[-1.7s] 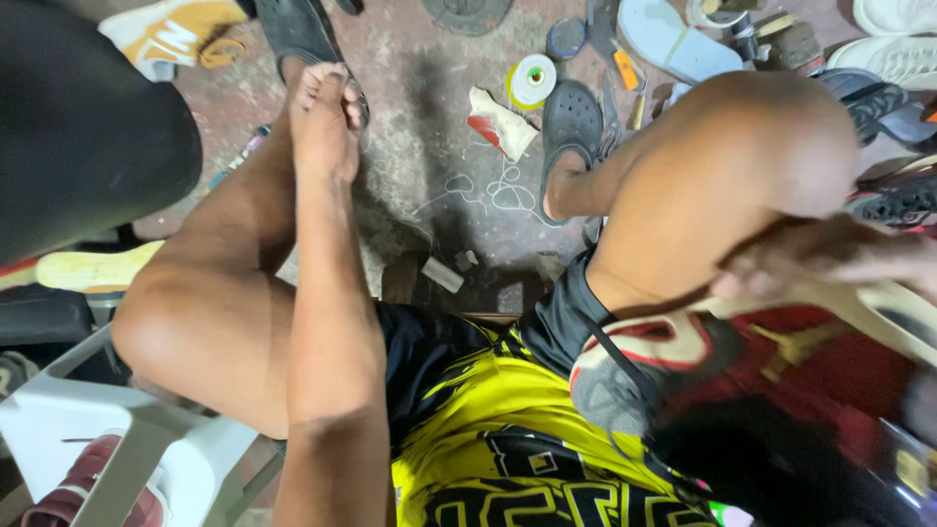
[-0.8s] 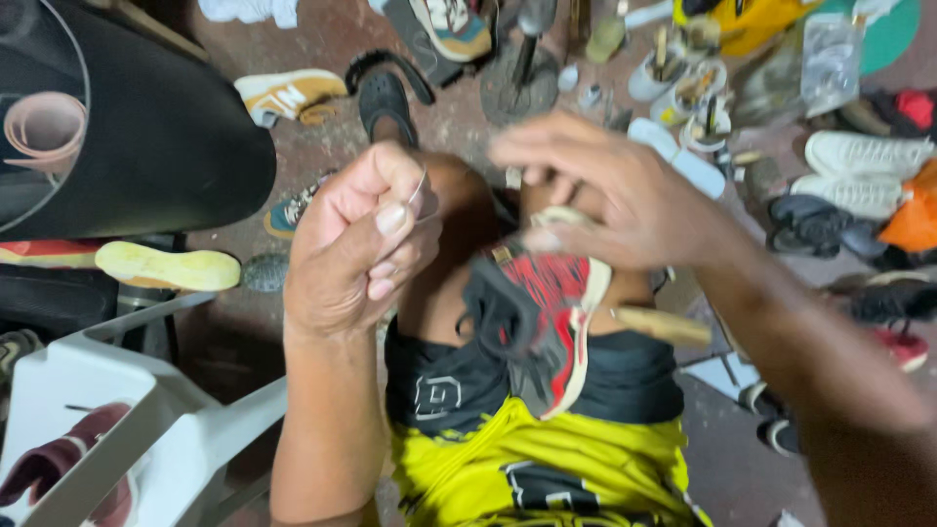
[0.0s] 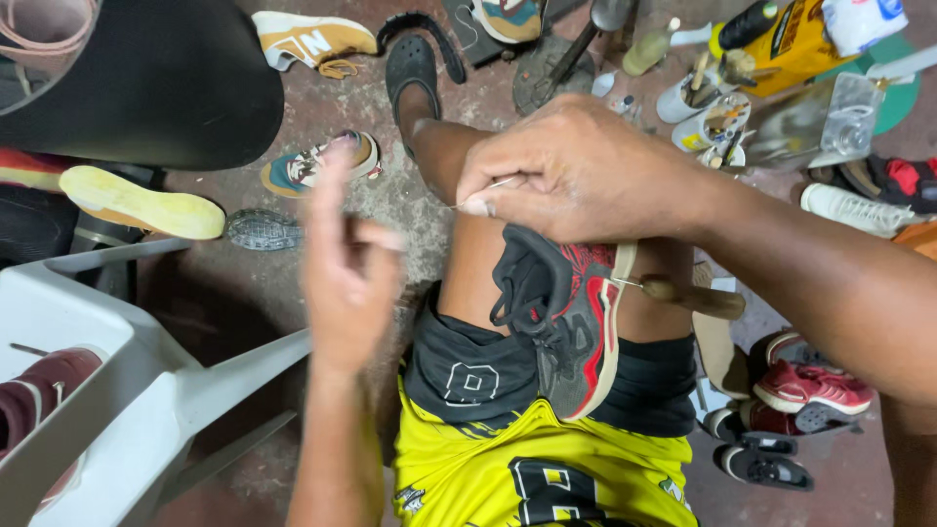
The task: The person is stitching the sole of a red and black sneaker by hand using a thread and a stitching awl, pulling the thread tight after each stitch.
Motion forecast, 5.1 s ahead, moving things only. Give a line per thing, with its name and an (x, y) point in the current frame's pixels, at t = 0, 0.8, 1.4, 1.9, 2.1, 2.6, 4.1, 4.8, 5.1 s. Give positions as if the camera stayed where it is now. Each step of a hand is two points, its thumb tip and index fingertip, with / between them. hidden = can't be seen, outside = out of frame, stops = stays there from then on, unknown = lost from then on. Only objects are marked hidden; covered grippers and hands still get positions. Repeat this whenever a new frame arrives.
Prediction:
red and black sneaker: (564, 315) (564, 315) (566, 262) (573, 259) (570, 259) (564, 262) (552, 265) stops
wooden-handled stitching awl: (688, 297) (688, 297) (641, 273) (644, 272) (638, 275) (635, 269) hidden hidden (756, 290)
white stitching thread: (490, 187) (487, 259) hidden hidden hidden hidden (643, 268) (685, 258) (623, 276)
left hand: (382, 247)/(347, 174) (448, 246)/(457, 253) (563, 269)/(572, 254) (579, 271)/(586, 249) (570, 271)/(579, 248) (556, 274)/(561, 254) (533, 292)/(543, 281) (544, 282)/(550, 272) (548, 283)/(554, 272)
right hand: (485, 204)/(477, 198) (643, 240)/(653, 174) (653, 292)/(632, 271) (660, 288)/(640, 271) (655, 291)/(635, 275) (652, 289)/(641, 274) (684, 280)/(752, 275) (850, 243)/(870, 254) (725, 323)/(745, 336)

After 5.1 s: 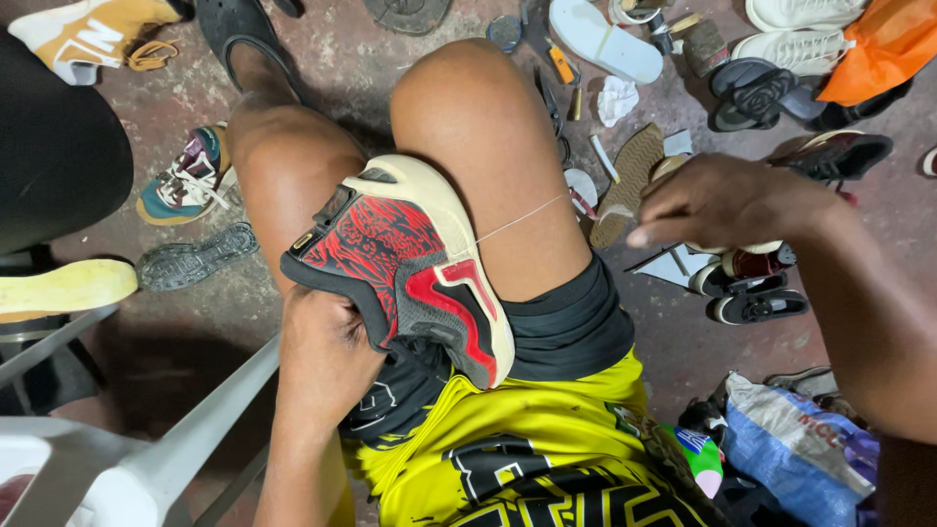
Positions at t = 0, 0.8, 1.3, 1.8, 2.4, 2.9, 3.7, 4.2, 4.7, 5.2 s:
red and black sneaker: (407, 266) (413, 265) (397, 271) (396, 268) (400, 272) (378, 271) (398, 260) (406, 268) stops
wooden-handled stitching awl: (666, 183) (541, 282) (832, 111) hidden hidden (819, 171) (734, 196) (489, 264) (470, 270) (472, 262)
white stitching thread: (524, 217) (470, 256) (585, 181) (590, 198) (632, 196) (590, 192) (522, 238) (564, 247) stops
left hand: (396, 298)/(400, 283) (385, 297)/(390, 287) (367, 308)/(364, 308) (372, 308)/(370, 303) (389, 291)/(387, 288) (361, 304)/(359, 294) (403, 281)/(409, 264) (395, 286)/(404, 258) (392, 285)/(397, 252) (398, 284)/(406, 257)
right hand: (640, 234)/(668, 237) (513, 258)/(508, 232) (751, 110)/(754, 123) (816, 122)/(815, 138) outside (811, 119)/(810, 124) (751, 160)/(730, 160) (520, 292)/(497, 258) (510, 295)/(479, 262) (512, 290)/(481, 258)

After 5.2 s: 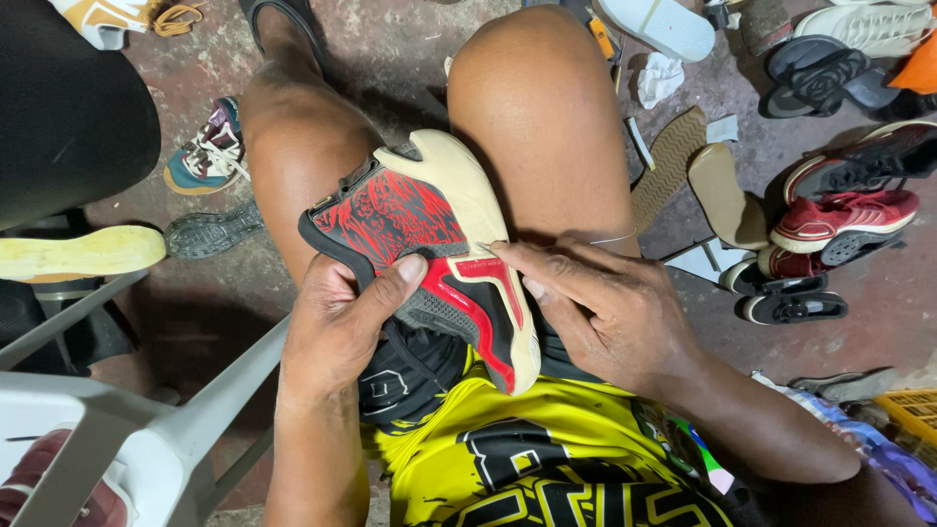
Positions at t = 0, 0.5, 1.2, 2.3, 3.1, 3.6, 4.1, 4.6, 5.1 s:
red and black sneaker: (425, 252) (424, 248) (407, 242) (418, 236) (423, 266) (425, 263) stops
wooden-handled stitching awl: (495, 249) (493, 241) (470, 239) hidden (483, 255) (484, 250) (487, 248) hidden hidden
white stitching thread: (603, 240) (603, 240) hidden hidden (309, 340) hidden hidden hidden hidden
left hand: (414, 267)/(424, 239) (424, 265)/(436, 247) (427, 267)/(432, 247) (437, 255)/(441, 248) (275, 319)/(289, 346) (383, 274)/(397, 262) (405, 269)/(413, 253) (409, 270)/(412, 261) (410, 275)/(411, 267)
right hand: (536, 281)/(506, 245) (540, 284)/(501, 237) (544, 286)/(486, 234) (518, 272)/(497, 242) (502, 275)/(500, 254) (493, 272)/(509, 249) (497, 266)/(514, 245) (511, 269)/(510, 244) (485, 261)/(555, 240)

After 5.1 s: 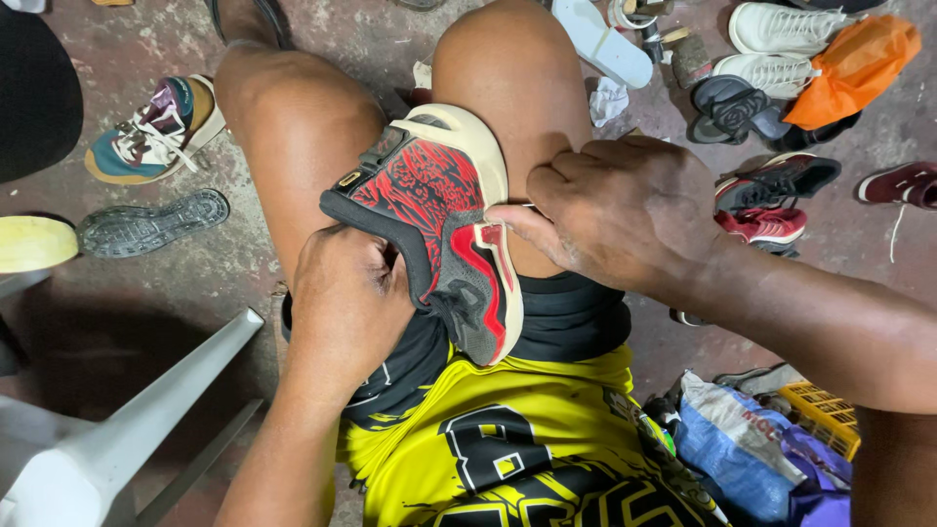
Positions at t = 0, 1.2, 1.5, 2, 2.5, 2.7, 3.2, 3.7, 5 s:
red and black sneaker: (436, 227) (433, 224) (433, 224) (428, 176) (425, 185) (422, 182) (422, 187) (446, 186) (443, 222)
wooden-handled stitching awl: hidden (564, 205) (553, 206) (536, 225) (647, 243) (511, 231) (600, 207) (679, 185) hidden
white stitching thread: hidden (523, 208) (539, 204) (521, 215) (530, 231) (492, 227) (608, 148) (566, 175) (647, 173)
left hand: (419, 240)/(419, 233) (373, 256)/(366, 250) (532, 240)/(516, 200) (496, 217)/(490, 200) (513, 259)/(527, 147) (531, 267)/(519, 119) (545, 288)/(519, 110) (551, 273)/(513, 96) (326, 250)/(339, 253)
right hand: (496, 226)/(563, 206) (558, 217)/(606, 194) (552, 224)/(596, 193) (523, 258)/(543, 225) (567, 269)/(574, 263) (504, 242)/(511, 226) (764, 86)/(766, 87) (615, 162)/(618, 127) unknown

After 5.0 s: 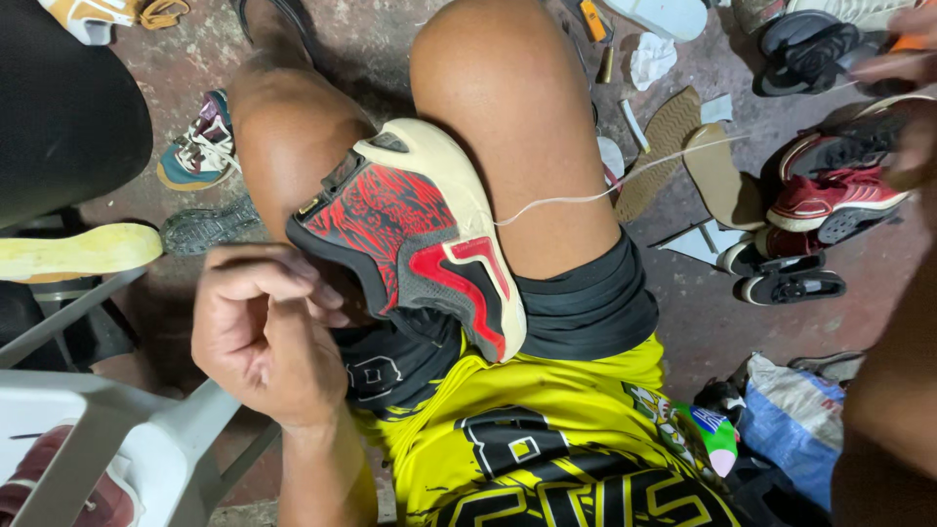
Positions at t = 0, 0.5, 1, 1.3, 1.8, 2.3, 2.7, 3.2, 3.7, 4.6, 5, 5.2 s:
wooden-handled stitching awl: hidden hidden (652, 202) (594, 220) (627, 168) (701, 168) (667, 201) (501, 233) (495, 230) (497, 212) (480, 204) (475, 206)
white stitching thread: (630, 176) (510, 224) (518, 203) (487, 199) (516, 190) (558, 158) (557, 172) (563, 166) (563, 166) (563, 166) (563, 166) (529, 184)
left hand: (296, 272)/(309, 274) (379, 266)/(366, 272) (375, 266)/(367, 281) (392, 274)/(397, 253) (423, 281)/(421, 263) (345, 281)/(357, 278) (320, 286)/(317, 263) (411, 233)/(405, 194) (403, 238)/(399, 197) (420, 236)/(418, 199) (422, 255)/(402, 175) (424, 239)/(415, 190)

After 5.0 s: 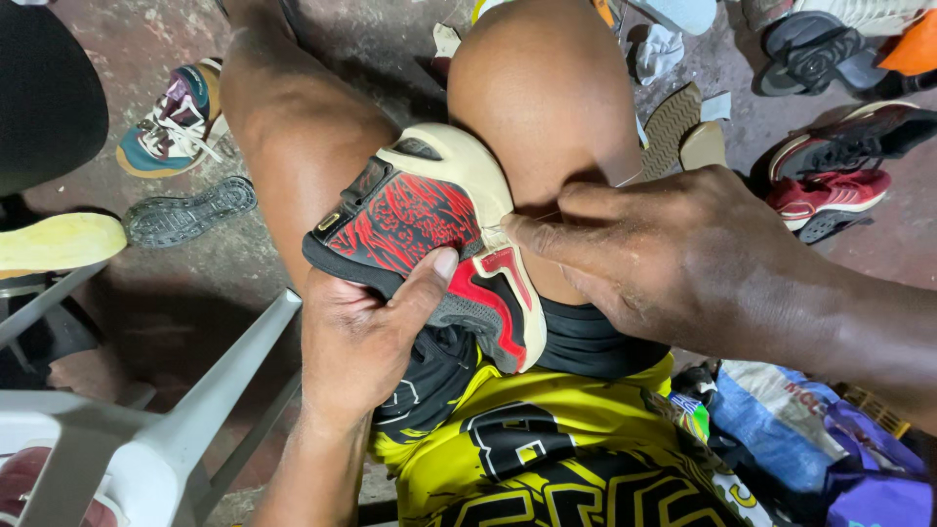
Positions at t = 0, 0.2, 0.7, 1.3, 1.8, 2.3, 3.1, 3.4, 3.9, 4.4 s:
red and black sneaker: (432, 242) (427, 246) (428, 266) (450, 259) (448, 277) (449, 289) (423, 291) (420, 296) stops
wooden-handled stitching awl: (505, 224) (501, 227) (511, 240) (527, 235) (614, 205) (615, 201) hidden hidden hidden hidden
white stitching thread: (622, 181) (588, 206) (488, 278) (334, 388) hidden hidden hidden hidden (539, 213) (564, 233)
left hand: (441, 277)/(419, 193) (444, 261)/(433, 209) (389, 325)/(400, 290) (242, 367)/(297, 373) (408, 271)/(422, 265) (432, 271)/(450, 244) (412, 271)/(416, 249) (413, 276)/(418, 253) (349, 314)/(346, 305) (525, 273)/(522, 252)
right hand: (578, 261)/(519, 224) (565, 264)/(513, 226) (547, 266)/(546, 249) (557, 259)/(545, 236) (541, 268)/(534, 239) (536, 270)/(530, 245) (515, 272)/(514, 247) (493, 262)/(561, 236) (591, 216)/(646, 205) (550, 293)/(585, 254)

